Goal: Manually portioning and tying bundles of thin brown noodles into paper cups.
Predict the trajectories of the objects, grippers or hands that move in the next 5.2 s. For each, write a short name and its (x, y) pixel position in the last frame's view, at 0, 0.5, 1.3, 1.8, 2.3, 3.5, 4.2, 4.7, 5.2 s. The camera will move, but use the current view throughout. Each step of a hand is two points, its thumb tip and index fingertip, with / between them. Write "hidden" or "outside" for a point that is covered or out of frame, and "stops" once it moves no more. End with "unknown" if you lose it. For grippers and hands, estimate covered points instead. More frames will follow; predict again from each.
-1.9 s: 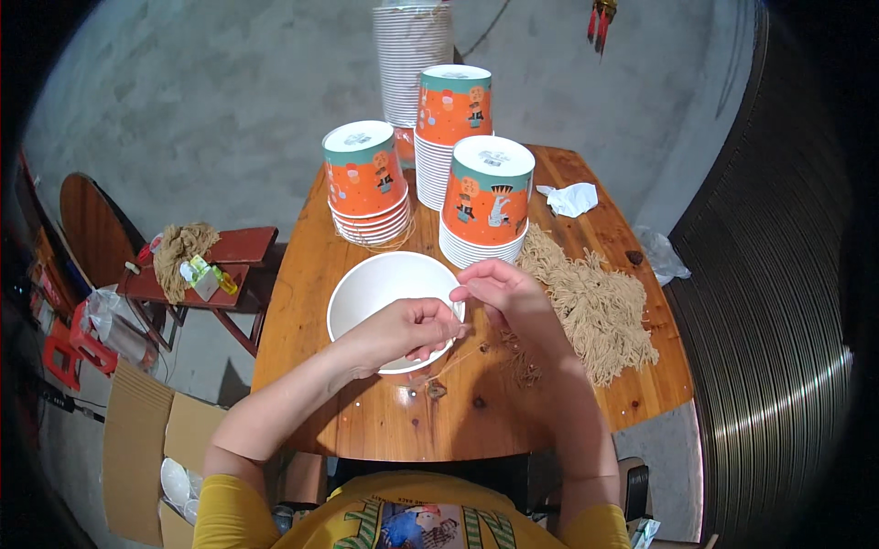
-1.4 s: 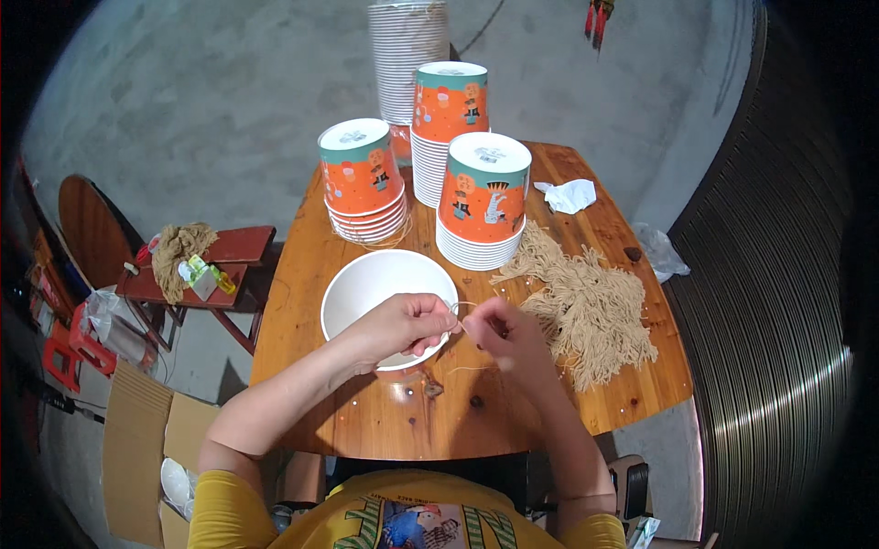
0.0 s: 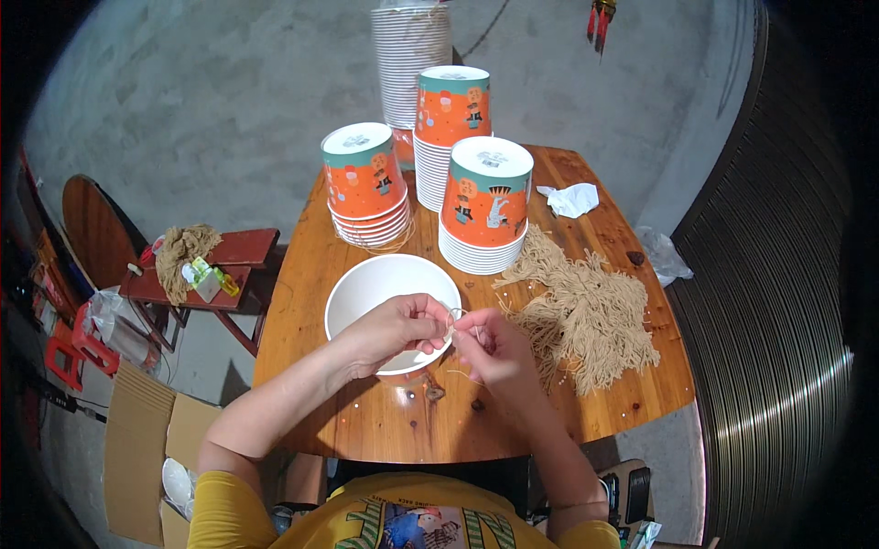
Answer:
thin brown twine strand: (450, 328) (450, 324) (451, 326) (450, 325) (444, 330) (451, 336) (457, 339) (457, 340) (451, 351)
left hand: (443, 328)/(449, 323) (440, 329)/(445, 323) (438, 336)/(448, 304) (435, 340)/(434, 331) (435, 335)/(429, 329) (447, 344)/(452, 316) (441, 341)/(437, 337) (438, 333)/(432, 330) (428, 327)/(422, 322)
right hand: (455, 336)/(460, 330) (449, 336)/(452, 335) (455, 326)/(465, 308) (451, 332)/(459, 329) (450, 338)/(461, 334) (456, 338)/(459, 327) (464, 339)/(469, 340) (462, 348)/(469, 341) (463, 368)/(467, 363)

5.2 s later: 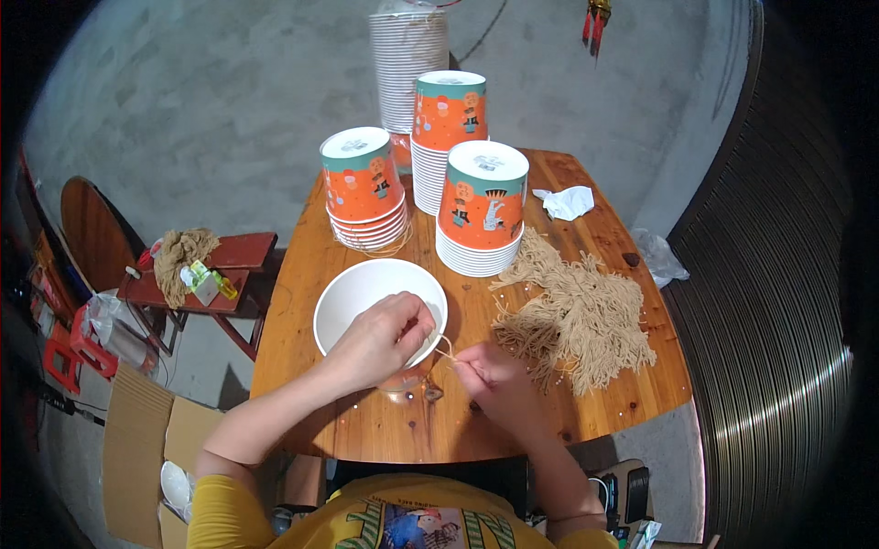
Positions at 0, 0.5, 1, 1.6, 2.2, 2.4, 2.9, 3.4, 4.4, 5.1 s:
orange paper bucket with white interior: (380, 318) (404, 319) (405, 312) (398, 311) (404, 312) (405, 315) (415, 317) (416, 306) (367, 330) (397, 292)
thin brown twine strand: (448, 351) (433, 339) (416, 328) (431, 317) (404, 362) (407, 365) (401, 363) (510, 283) (460, 311) (457, 337)
left hand: (426, 328)/(420, 323) (399, 388)/(395, 375) (404, 351)/(395, 350) (400, 361)/(393, 360) (399, 370)/(393, 365) (398, 370)/(392, 365) (396, 367)/(388, 366) (344, 338)/(364, 326) (352, 398)/(355, 382) (374, 341)/(384, 330)
right hand: (460, 368)/(464, 363) (445, 327)/(438, 314) (429, 322)/(426, 316) (456, 294)/(458, 291) (416, 364)/(421, 352) (417, 358)/(423, 349) (413, 356)/(416, 351) (575, 256)/(561, 244) (532, 296)/(515, 297) (446, 322)/(437, 319)

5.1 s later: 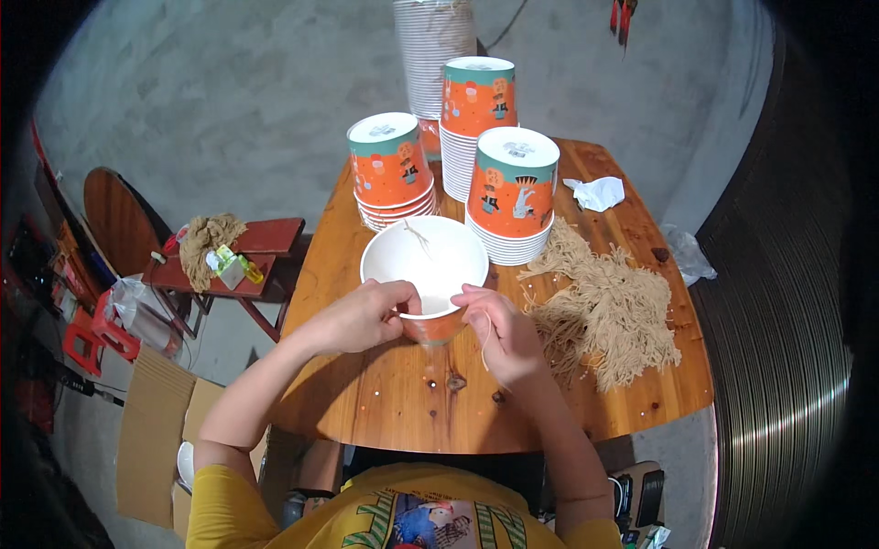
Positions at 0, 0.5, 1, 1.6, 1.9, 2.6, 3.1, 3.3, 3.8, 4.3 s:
orange paper bucket with white interior: (424, 279) (426, 282) (428, 282) (427, 273) (432, 274) (438, 268) (432, 268) (423, 269) (398, 278) (394, 293)
thin brown twine strand: (483, 327) (492, 306) (486, 276) (484, 256) (490, 249) (498, 248) (496, 246) (488, 248) (454, 258) (458, 313)
left hand: (399, 328)/(410, 316) (402, 320)/(418, 308) (391, 285)/(405, 272) (386, 261)/(402, 250) (396, 267)/(411, 260) (391, 249)/(407, 239) (386, 242)/(396, 237) (372, 242)/(379, 239) (385, 253)/(393, 238) (412, 308)/(422, 288)
right hand: (473, 310)/(464, 307) (484, 285)/(472, 279) (480, 251)/(472, 251) (480, 228)/(472, 236) (486, 226)/(479, 218) (498, 219)/(488, 224) (493, 219)/(480, 226) (479, 222)/(468, 227) (443, 237)/(435, 242) (445, 283)/(440, 280)

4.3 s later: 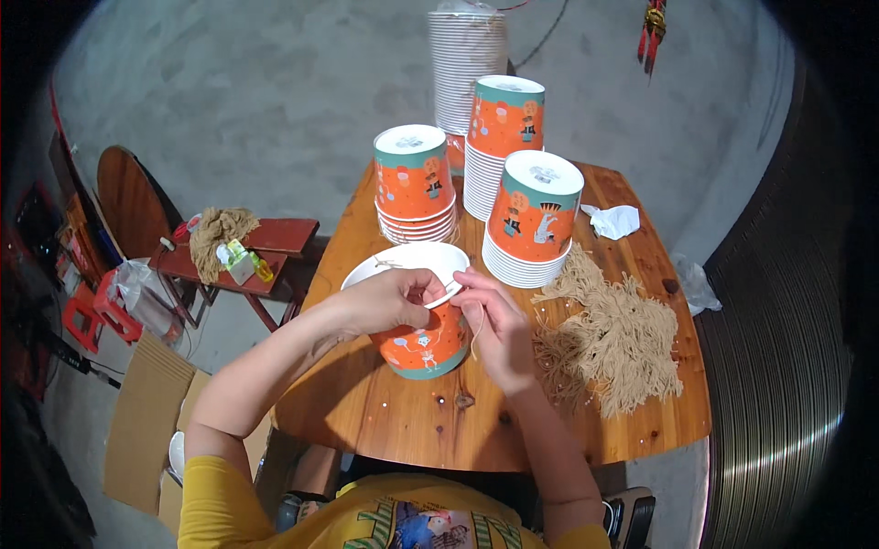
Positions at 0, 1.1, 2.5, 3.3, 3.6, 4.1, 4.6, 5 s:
thin brown twine strand: (475, 334) (459, 303) (446, 298) (445, 288) (427, 280) (439, 277) (429, 277) (428, 273)
left hand: (431, 325)/(441, 306) (421, 355)/(429, 340) (442, 343)/(459, 332) (461, 297)/(458, 307) (469, 317)/(464, 314) (470, 322)/(469, 326) (464, 316)/(470, 313) (465, 315)/(464, 307)
right hand: (465, 303)/(460, 299) (552, 340)/(519, 341) (454, 353)/(457, 374) (471, 344)/(479, 338) (467, 315)/(478, 311) (470, 309)/(476, 302) (476, 328)/(482, 322) (480, 319)/(483, 313)

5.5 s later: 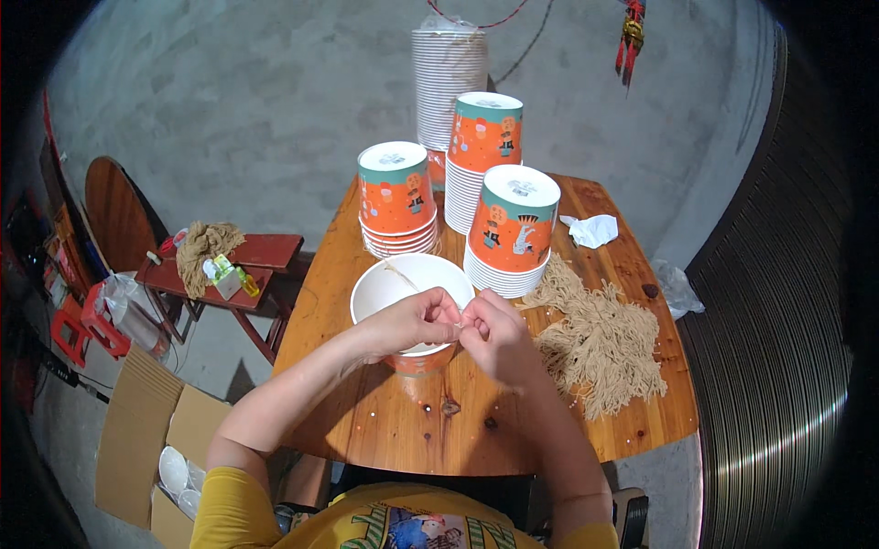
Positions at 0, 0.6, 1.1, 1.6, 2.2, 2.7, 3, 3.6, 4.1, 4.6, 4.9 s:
left hand: (458, 333)/(456, 322) (454, 326)/(455, 322) (450, 323)/(452, 321) (449, 322)/(454, 315) (445, 320)/(447, 309) (443, 323)/(445, 309) (439, 328)/(446, 313) (450, 330)/(456, 313) (445, 336)/(447, 326) (450, 334)/(450, 320) (453, 335)/(449, 319)
right hand: (466, 325)/(471, 322) (457, 344)/(460, 341) (451, 337)/(457, 334) (451, 331)/(460, 330) (447, 334)/(456, 329) (462, 322)/(464, 316) (460, 324)/(462, 318) (459, 326)/(461, 326) (458, 330)/(461, 328) stops

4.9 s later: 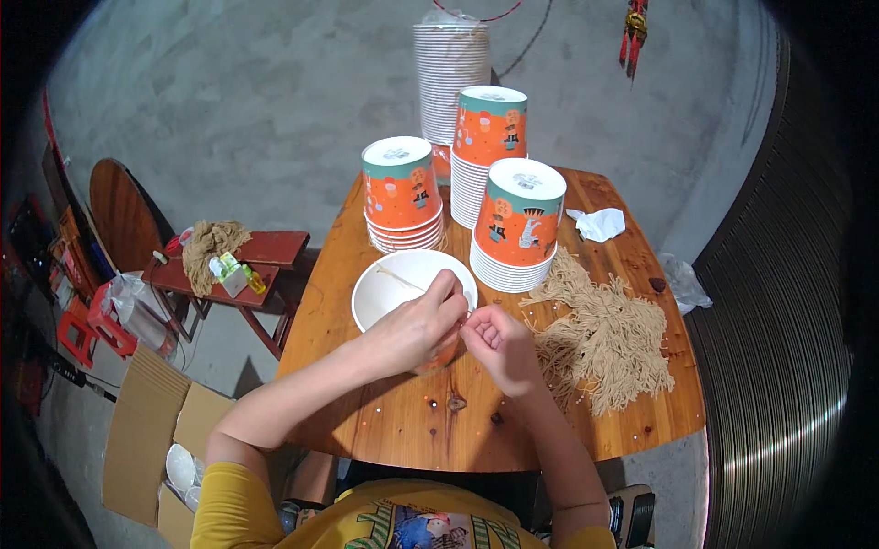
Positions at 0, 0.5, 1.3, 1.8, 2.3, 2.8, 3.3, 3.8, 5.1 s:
left hand: (459, 330)/(454, 314) (454, 333)/(450, 322) (436, 317)/(434, 308) (445, 322)/(442, 322) (450, 329)/(448, 328) (447, 320)/(444, 311) (457, 322)/(453, 309) (454, 321)/(457, 301) (461, 322)/(459, 307)

